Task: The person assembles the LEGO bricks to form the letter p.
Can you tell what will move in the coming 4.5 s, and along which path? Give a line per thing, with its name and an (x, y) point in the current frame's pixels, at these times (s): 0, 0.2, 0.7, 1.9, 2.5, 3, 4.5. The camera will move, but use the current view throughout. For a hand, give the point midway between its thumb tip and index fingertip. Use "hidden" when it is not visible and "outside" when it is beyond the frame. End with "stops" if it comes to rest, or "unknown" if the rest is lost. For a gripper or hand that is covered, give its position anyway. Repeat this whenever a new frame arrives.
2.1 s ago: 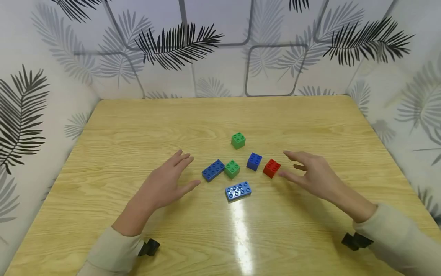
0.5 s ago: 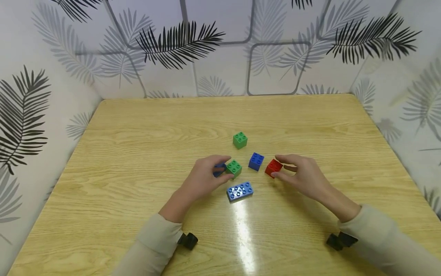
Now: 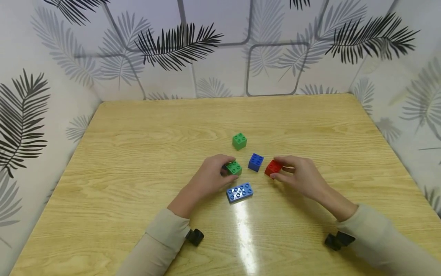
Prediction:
green square LEGO brick: (234, 169) (234, 168) (234, 169) (236, 170) (238, 174) (242, 182) (249, 201)
red square LEGO brick: (273, 169) (273, 169) (272, 169) (265, 168) (264, 169) (264, 169) (262, 176)
left hand: (237, 167) (237, 166) (236, 167) (237, 169) (239, 172) (242, 180) (248, 199)
right hand: (271, 165) (270, 166) (269, 165) (263, 165) (261, 165) (262, 167) (260, 173)

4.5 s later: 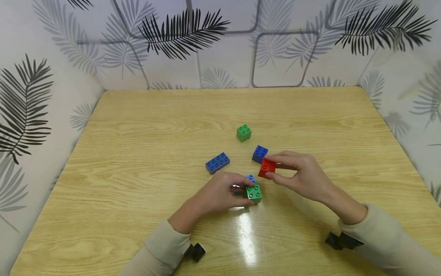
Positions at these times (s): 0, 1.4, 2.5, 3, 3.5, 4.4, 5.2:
red square LEGO brick: (267, 169) (259, 183) (256, 186) stops
right hand: (265, 166) (256, 179) (253, 184) stops

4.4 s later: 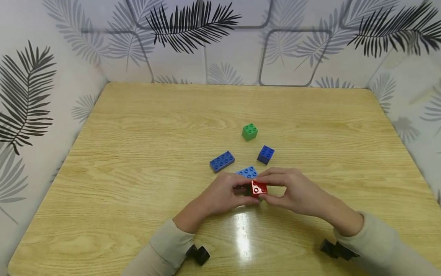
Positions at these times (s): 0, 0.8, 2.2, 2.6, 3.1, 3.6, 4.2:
right hand: (255, 187) (258, 186) (254, 169) (251, 168) stops

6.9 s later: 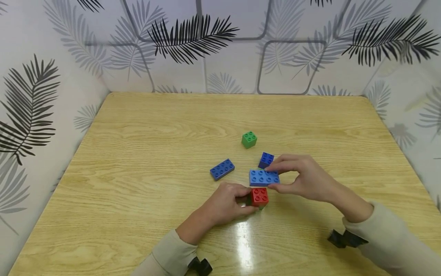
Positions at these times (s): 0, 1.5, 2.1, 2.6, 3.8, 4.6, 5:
light blue long LEGO plate: (264, 178) (269, 189) (269, 192) stops
right hand: (265, 177) (270, 187) (270, 190) (269, 190) (268, 191) (274, 178) (274, 171)

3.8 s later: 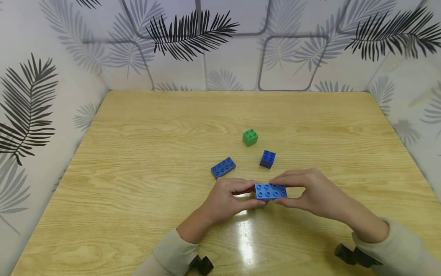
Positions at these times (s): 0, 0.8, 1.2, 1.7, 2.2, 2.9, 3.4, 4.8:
right hand: (269, 190) (275, 176) (275, 170) (273, 167) (272, 163) (269, 157) stops

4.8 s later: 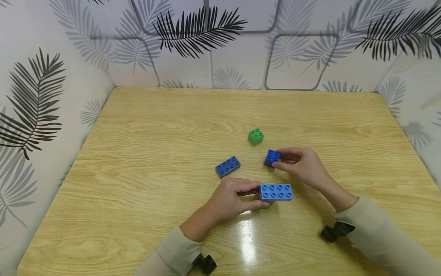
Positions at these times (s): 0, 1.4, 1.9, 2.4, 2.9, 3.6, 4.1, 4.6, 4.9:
dark blue square LEGO brick: (272, 159) (274, 159) (274, 162) (274, 165) (274, 171) (272, 183) (272, 186) stops
right hand: (272, 158) (274, 158) (275, 160) (274, 163) (274, 168) (273, 180) (272, 183) stops

